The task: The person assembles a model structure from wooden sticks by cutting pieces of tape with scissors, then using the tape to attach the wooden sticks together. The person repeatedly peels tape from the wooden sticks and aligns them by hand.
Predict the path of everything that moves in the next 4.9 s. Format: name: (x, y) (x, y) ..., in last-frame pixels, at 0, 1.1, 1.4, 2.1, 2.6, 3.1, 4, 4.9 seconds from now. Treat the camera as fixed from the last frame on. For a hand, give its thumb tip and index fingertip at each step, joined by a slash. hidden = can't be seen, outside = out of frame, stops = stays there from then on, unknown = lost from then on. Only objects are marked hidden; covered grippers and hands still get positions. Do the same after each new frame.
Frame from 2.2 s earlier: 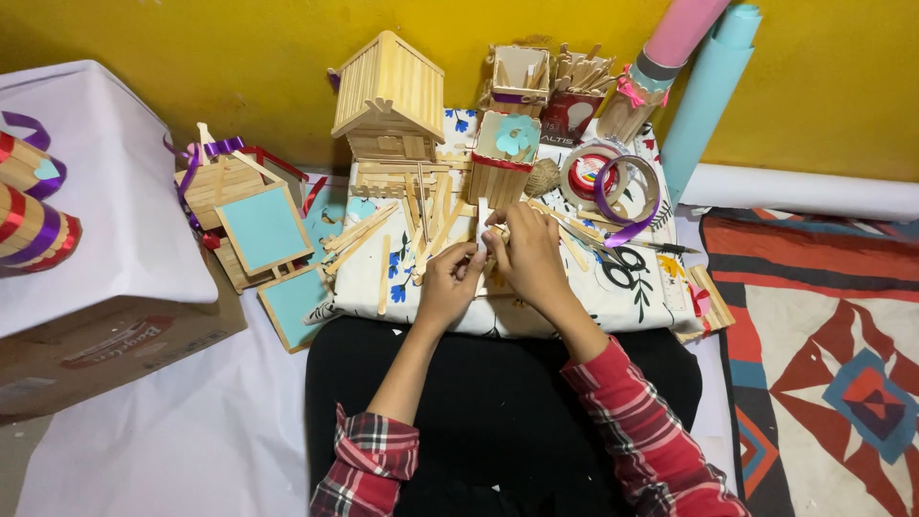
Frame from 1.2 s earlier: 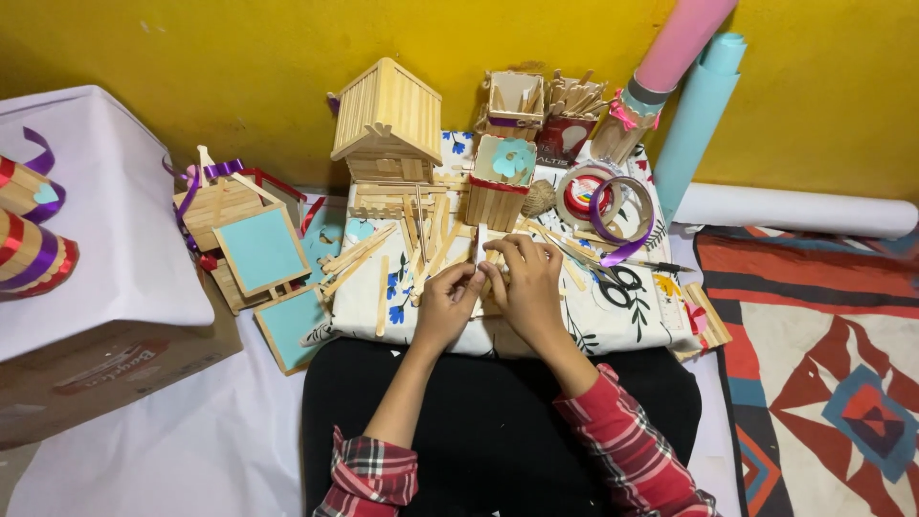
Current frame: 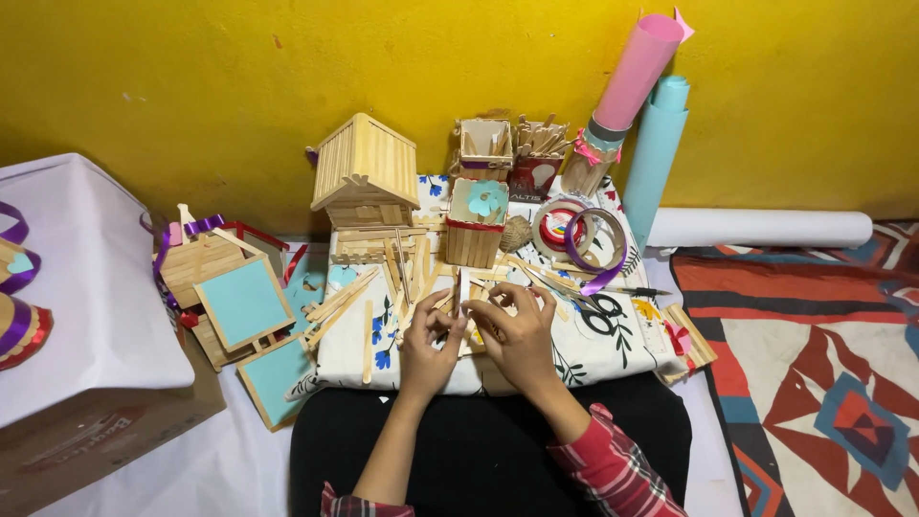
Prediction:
thin white tape roll: (461, 293) (450, 299) (449, 301) (462, 305) (458, 304) (452, 309) (459, 303) (401, 304)
black-handled scissors: (589, 303) (533, 314) (516, 309) (530, 304) (559, 290) (568, 309) stops
left hand: (463, 322)/(448, 292) (457, 323)/(451, 308) (458, 325)/(450, 311) (457, 325)/(444, 310) (456, 325)/(444, 309) (455, 322)/(437, 294) (455, 322)/(457, 311) (477, 319)/(477, 318)
right hand: (470, 312)/(467, 305) (564, 339)/(559, 300) (554, 326)/(546, 296) (564, 315)/(561, 292) (572, 295)/(565, 281) (460, 303)/(457, 299) (527, 317)/(536, 286) (525, 317)/(539, 282)

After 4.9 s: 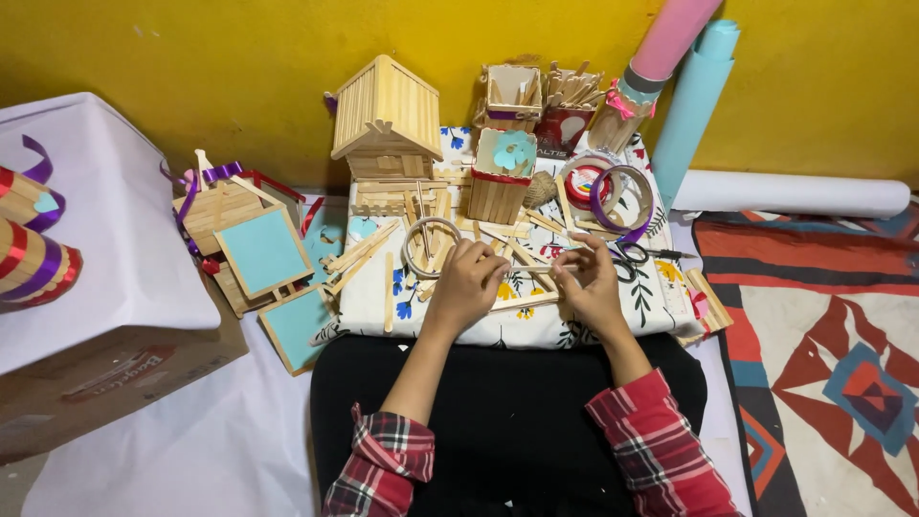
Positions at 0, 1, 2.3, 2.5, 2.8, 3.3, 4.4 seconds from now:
flat wooden stick: (530, 269) (510, 259) (498, 260) (498, 261) (497, 261) (512, 258) (480, 262)
small piece of tape: hidden hidden hidden hidden hidden (485, 254) (507, 256)
left hand: (508, 267)/(506, 266) (491, 262)/(490, 263) (492, 265)/(493, 265) (496, 270)/(494, 266) (494, 265)/(492, 264) (487, 257)/(482, 260) (500, 258)/(500, 259)
right hand: (554, 268)/(571, 234) (527, 257)/(532, 218) (500, 264)/(503, 265) (500, 264)/(505, 264) (497, 264)/(507, 269) (534, 265)/(533, 257) (519, 262)/(520, 251)

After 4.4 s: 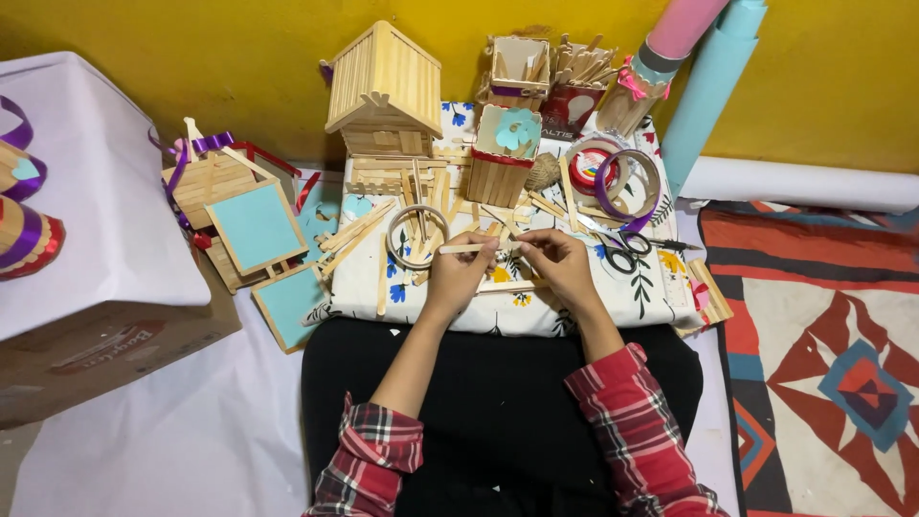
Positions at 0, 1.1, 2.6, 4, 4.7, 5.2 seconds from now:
flat wooden stick: (477, 247) (479, 246) (475, 245) (477, 263) (487, 286) (483, 288)
small piece of tape: (505, 241) (507, 249) (512, 251) (478, 226) (504, 248) (501, 251)
left hand: (498, 244)/(497, 244) (495, 253)/(503, 243) (491, 251)/(499, 241) (484, 271)/(495, 281) (499, 268)/(498, 260) (501, 265)/(501, 256)
right hand: (517, 248)/(519, 236) (513, 258)/(517, 247) (515, 255)/(520, 245) (485, 236)/(479, 228) (507, 247)/(507, 249) (506, 250)/(507, 238)

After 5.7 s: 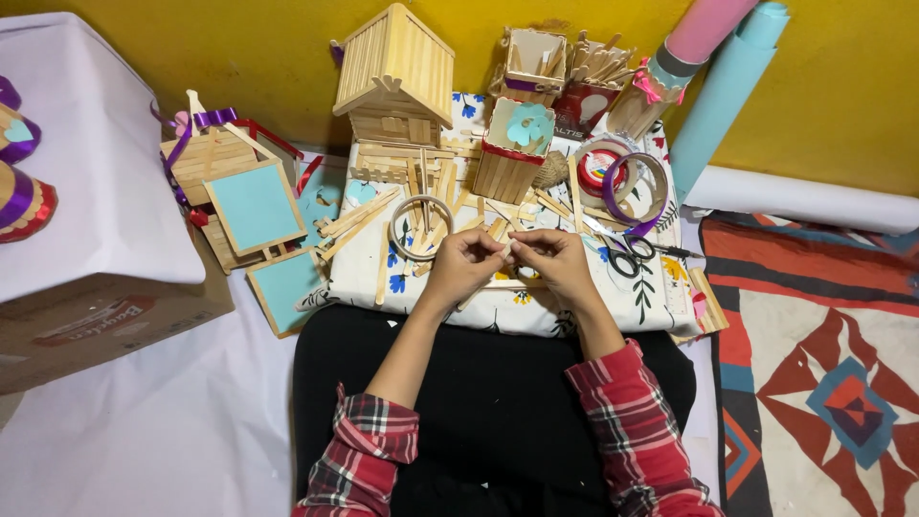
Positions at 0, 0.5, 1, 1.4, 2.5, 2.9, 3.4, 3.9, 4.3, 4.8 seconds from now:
flat wooden stick: (485, 279) (485, 280) (484, 282) (485, 280) (497, 261) (493, 261) (515, 259) (500, 254) (497, 247) (516, 266)
small piece of tape: (507, 247) (510, 247) (508, 251) (518, 227) (558, 232) hidden hidden hidden hidden hidden
left hand: (508, 261)/(508, 250) (503, 265)/(504, 255) (502, 264)/(505, 257) (501, 259)/(502, 248) (499, 243)/(496, 234) (484, 231)/(484, 226) (485, 268)/(478, 272) (477, 277)/(474, 264) (477, 281)/(478, 278) (481, 281)/(477, 281)
right hand: (510, 246)/(512, 233) (515, 247)/(511, 235) (509, 251)/(510, 237) (521, 239)/(522, 225) (554, 240)/(562, 212) (513, 257)/(507, 258) (548, 258)/(545, 243) (526, 229)/(524, 217) (524, 220)/(520, 206) (550, 263)/(546, 251)

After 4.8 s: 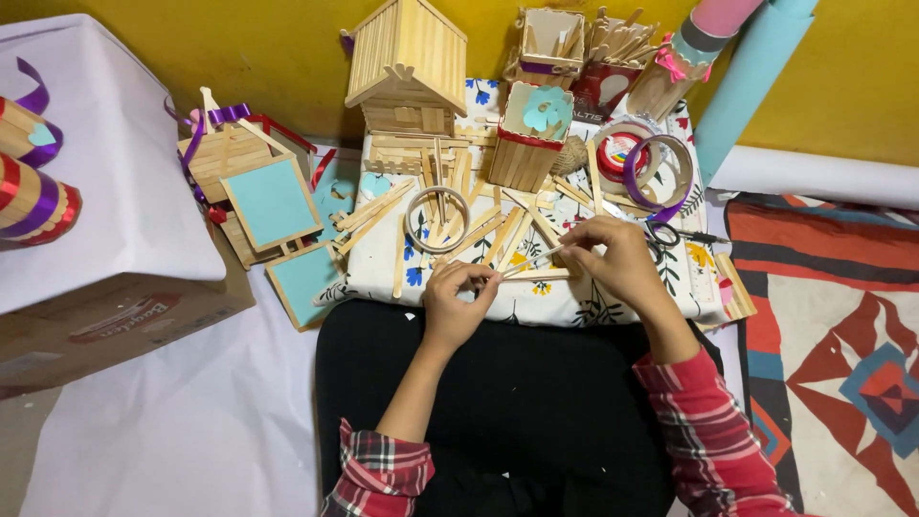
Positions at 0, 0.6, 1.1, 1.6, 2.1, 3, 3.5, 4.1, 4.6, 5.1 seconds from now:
thin white tape roll: (438, 218) (438, 218) (438, 218) (438, 218) (438, 218) (438, 218) (439, 218) (472, 216) stops
left hand: (497, 277)/(493, 277) (497, 276)/(494, 269) (501, 279)/(500, 263) (499, 278)/(500, 269) (499, 273)/(501, 265) (502, 276)/(502, 273) (466, 252)/(454, 237) (498, 241)/(485, 239) (481, 240)/(486, 259) (482, 241)/(482, 221)
right hand: (567, 256)/(564, 243) (567, 265)/(567, 262) (573, 270)/(570, 264) (572, 274)/(572, 259) (583, 277)/(582, 265) (580, 272)/(584, 271) (581, 273)/(587, 262) (555, 248)/(563, 244) (491, 220)/(487, 207) (579, 231)/(577, 204)

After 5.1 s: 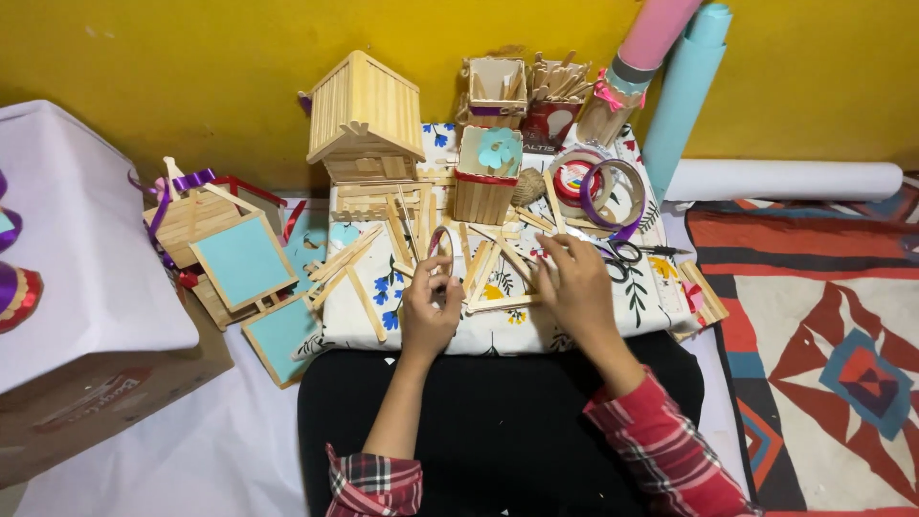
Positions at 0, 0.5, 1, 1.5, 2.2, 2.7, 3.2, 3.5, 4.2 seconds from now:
thin white tape roll: (439, 256) (444, 256) (444, 255) (443, 257) (451, 268) (451, 268) (451, 268) (439, 271) (419, 267)
black-handled scissors: (613, 256) (613, 258) (620, 277) (623, 261) (609, 254) (634, 261) (638, 260) (643, 258) (599, 282)
flat wooden stick: hidden hidden (582, 244) (592, 224) (618, 230) (608, 239) stops
left hand: (452, 280)/(451, 261) (455, 280)/(458, 263) (452, 284)/(459, 259) (448, 281)/(450, 249) (612, 264)/(593, 258) (593, 252)/(599, 249) (547, 258)/(548, 245) (456, 300)/(456, 289) (420, 285)/(421, 253)
right hand: (543, 261)/(537, 236) (627, 279)/(636, 270) (634, 307)/(664, 297) (622, 290)/(653, 256) (599, 300)/(622, 267) (611, 283)/(627, 270) (616, 280)/(624, 270) (646, 285)/(612, 271) (596, 319)/(611, 303)

